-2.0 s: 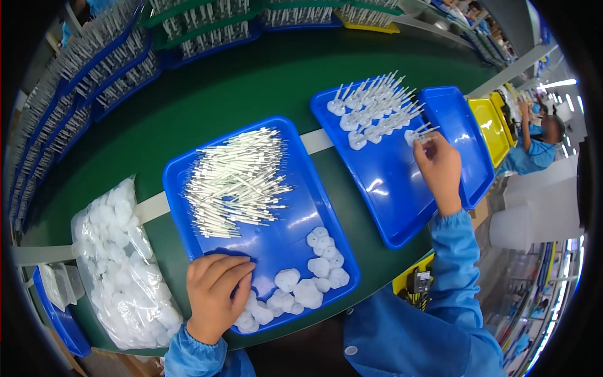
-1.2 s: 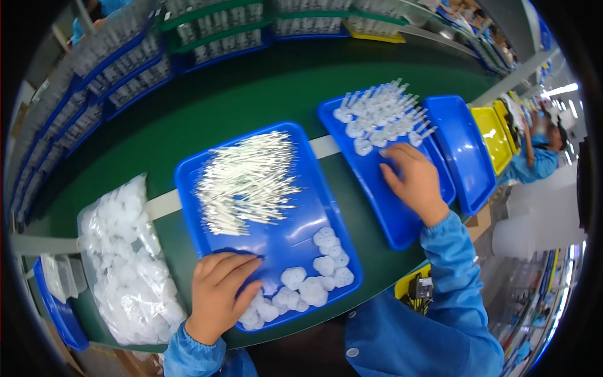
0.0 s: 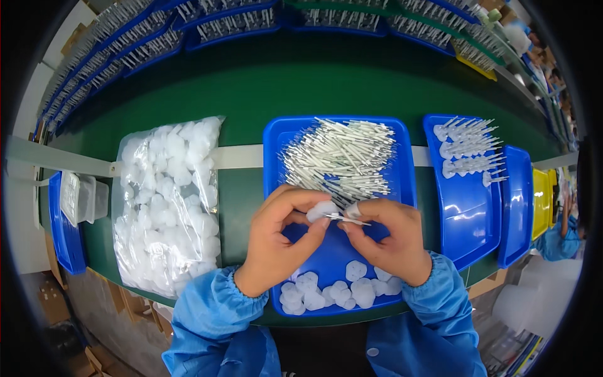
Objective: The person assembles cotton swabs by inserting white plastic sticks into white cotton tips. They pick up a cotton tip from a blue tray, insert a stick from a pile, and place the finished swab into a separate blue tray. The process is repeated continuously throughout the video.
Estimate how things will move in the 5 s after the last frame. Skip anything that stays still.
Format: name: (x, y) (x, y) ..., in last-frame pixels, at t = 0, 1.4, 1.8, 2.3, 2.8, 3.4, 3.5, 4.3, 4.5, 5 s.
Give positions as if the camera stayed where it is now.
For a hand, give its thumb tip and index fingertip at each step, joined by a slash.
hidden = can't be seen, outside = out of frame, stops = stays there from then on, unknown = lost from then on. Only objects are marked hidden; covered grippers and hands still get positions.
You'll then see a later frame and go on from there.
white plastic disc: (322, 211) (313, 210) (319, 209) (327, 210) (326, 214) (328, 222) (328, 224) (342, 235) (329, 230) (323, 210)
white stick with metal leads: (349, 220) (338, 227) (351, 226) (344, 216) (337, 214) (363, 211) (365, 213) (347, 229) (342, 233) (329, 242)
left hand: (323, 222)/(325, 194) (316, 220)/(317, 189) (317, 222)/(322, 190) (319, 223)/(331, 194) (314, 227)/(329, 197) (335, 238)/(333, 204) (334, 240)/(333, 206) (338, 245)/(345, 216) (336, 252)/(336, 219) (316, 221)/(325, 191)
right hand: (343, 230)/(350, 216) (344, 234)/(346, 221) (343, 232)/(350, 221) (341, 228)/(347, 222) (343, 223)/(348, 214) (348, 228)/(350, 203) (346, 234)/(349, 202) (349, 231)/(351, 215) (373, 216)/(375, 208) (381, 215)/(377, 204)

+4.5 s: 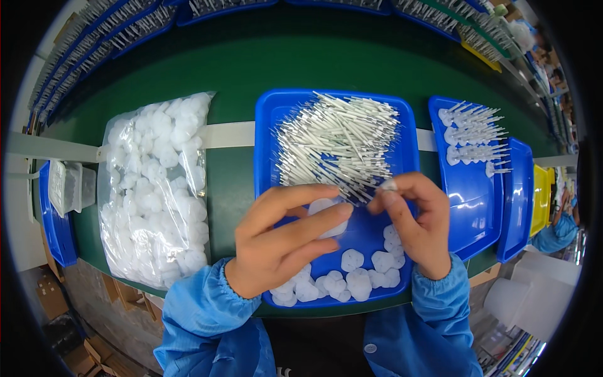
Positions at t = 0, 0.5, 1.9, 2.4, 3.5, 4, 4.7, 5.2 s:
white plastic disc: (329, 217) (321, 194) (323, 193) (323, 198) (341, 218) (306, 203) (318, 194) (317, 190)
white stick with metal leads: (342, 219) (328, 230) (337, 228) (340, 218) hidden (292, 242) (321, 235) (329, 223)
white stick with metal leads: hidden hidden (339, 198) (358, 209) hidden (311, 235) (340, 229) (335, 218)
white stick with metal leads: hidden hidden hidden hidden hidden hidden (357, 210) (343, 200)
left hand: (335, 240)/(336, 204) (313, 206)/(324, 172) (315, 209)/(325, 178) (315, 213)/(325, 184) (333, 231)/(348, 202) (301, 201)/(314, 176) (308, 214)/(322, 168) (303, 205)/(321, 176)
right hand: (376, 201)/(378, 193) (383, 202)/(379, 189) (334, 212)/(337, 208) (337, 207)/(345, 203) (351, 221)/(354, 203) (360, 204)/(357, 185) (348, 215)/(348, 196) (350, 212)/(346, 199)

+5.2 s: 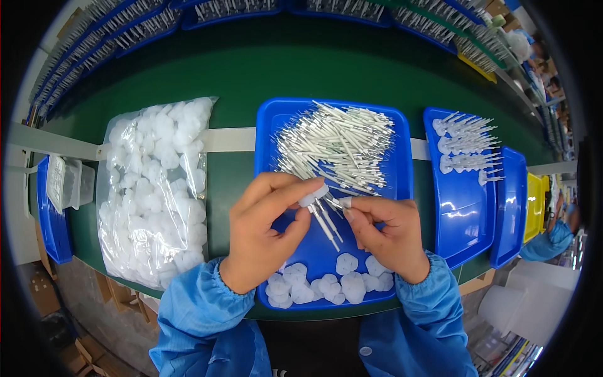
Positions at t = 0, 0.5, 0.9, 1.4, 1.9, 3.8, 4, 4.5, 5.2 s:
white plastic disc: (314, 195) (327, 203) (327, 200) (329, 201) (333, 215) (349, 243) (380, 232) (478, 182) (478, 182)
white stick with metal leads: (324, 227) (331, 235) (333, 234) (345, 228) hidden hidden hidden hidden hidden
white stick with metal leads: (331, 222) (336, 233) (337, 231) (349, 228) hidden hidden hidden hidden hidden
white stick with metal leads: (338, 205) (340, 209) (336, 203) (364, 217) hidden hidden hidden hidden hidden
left hand: (300, 209)/(317, 181) (305, 216)/(331, 188) (305, 220)/(326, 190) (327, 230)/(332, 186) (322, 229)/(338, 193) (331, 240)/(336, 230) (309, 244)/(321, 228) (299, 242)/(312, 235) (289, 282)/(293, 259)
right hand: (345, 217)/(341, 205) (333, 221)/(337, 215) (334, 213)/(342, 207) (339, 212)/(346, 205) (340, 223)/(344, 193) (353, 248)/(354, 238) (397, 238)/(404, 230) (463, 204)/(472, 198) (364, 199)/(361, 188)

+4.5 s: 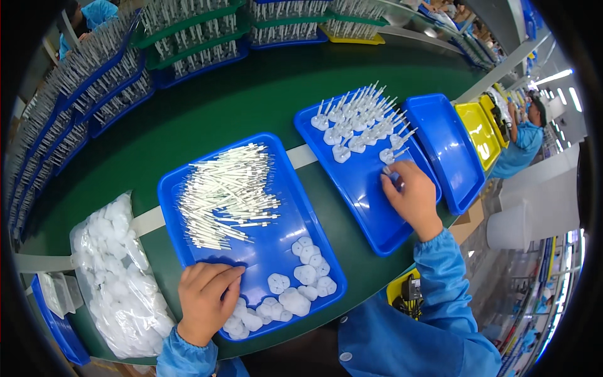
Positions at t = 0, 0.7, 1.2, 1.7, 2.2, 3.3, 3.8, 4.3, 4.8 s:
white plastic disc: (237, 306) (233, 306) (204, 238) (202, 233) (212, 240) (214, 247) (223, 253) (202, 249) (205, 244)
white stick with metal leads: hidden hidden (240, 231) (246, 234) (233, 237) (236, 238) (236, 253) (236, 268) (238, 268)
left hand: (234, 281)/(238, 272) (243, 317)/(234, 297) (209, 242)/(207, 215) (213, 244)/(204, 216) (223, 248)/(214, 221) (231, 257)/(214, 231) (234, 259)/(225, 238) (214, 256)/(203, 230) (213, 250)/(206, 224)
right hand: (387, 176)/(394, 165) (267, 224)/(258, 217) (239, 236)/(233, 227) (242, 240)/(240, 229) (232, 249)/(236, 243) (241, 254)/(227, 228) (238, 255)/(234, 236) (249, 239)/(246, 233) (262, 222)/(259, 219)

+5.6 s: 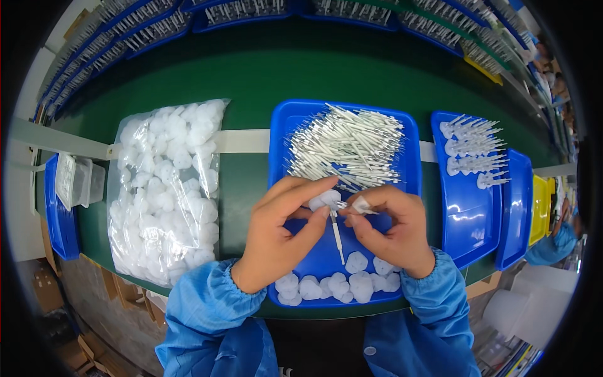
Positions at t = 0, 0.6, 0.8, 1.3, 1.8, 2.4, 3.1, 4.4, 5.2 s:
white plastic disc: (324, 200) (319, 193) (318, 194) (323, 197) (327, 202) (330, 202) (340, 218) (346, 223) (350, 229)
white stick with metal leads: (337, 238) (340, 226) (341, 223) (331, 227) (347, 228) hidden hidden hidden hidden
white stick with metal leads: (359, 209) (359, 205) (345, 203) (340, 207) (362, 214) (345, 201) hidden hidden hidden
left hand: (320, 211)/(333, 178) (317, 206)/(323, 175) (317, 207)/(323, 176) (319, 208)/(330, 184) (320, 216)/(332, 188) (331, 222)/(334, 185) (335, 230)/(346, 203) (336, 232)/(348, 205) (337, 234)/(355, 211)
right hand: (351, 222)/(354, 207) (351, 211)/(354, 198) (350, 213)/(353, 201) (342, 220)/(344, 211) (338, 212)/(346, 206) (341, 214)/(348, 206) (349, 224)/(351, 200) (354, 233)/(356, 207) (359, 225)/(359, 210)

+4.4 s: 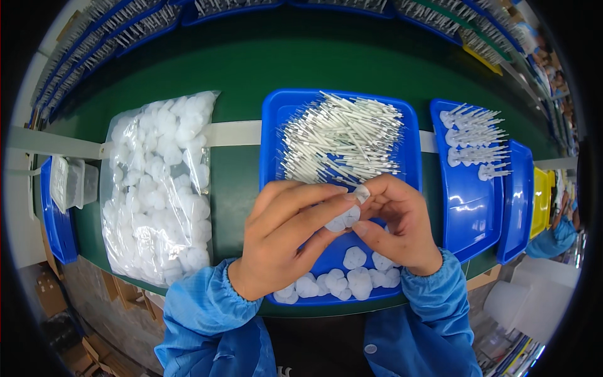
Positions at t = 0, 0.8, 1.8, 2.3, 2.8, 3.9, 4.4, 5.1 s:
white plastic disc: (343, 218) (348, 224) (326, 192) (314, 189) (321, 191) (321, 202) (328, 204) (332, 213)
white stick with metal leads: hidden hidden (335, 230) (317, 232) (332, 224) (337, 233) (345, 231) (343, 216)
white stick with metal leads: hidden hidden (352, 222) (330, 227) (335, 220) (340, 230) hidden hidden
white stick with metal leads: hidden hidden (376, 205) (359, 212) (344, 200) (335, 201) (358, 211) (358, 210)
left hand: (333, 227)/(345, 200) (335, 229)/(352, 205) (310, 216)/(338, 171) (308, 206)/(316, 167) (303, 205)/(322, 174) (310, 218)/(326, 189) (330, 225)/(329, 183) (331, 230)/(341, 199)
right hand: (352, 229)/(354, 201) (357, 220)/(357, 203) (366, 211)/(378, 193) (346, 217)/(355, 198) (342, 215)/(351, 197) (335, 208)/(342, 203) (342, 211)/(349, 194) (341, 220)/(345, 197)

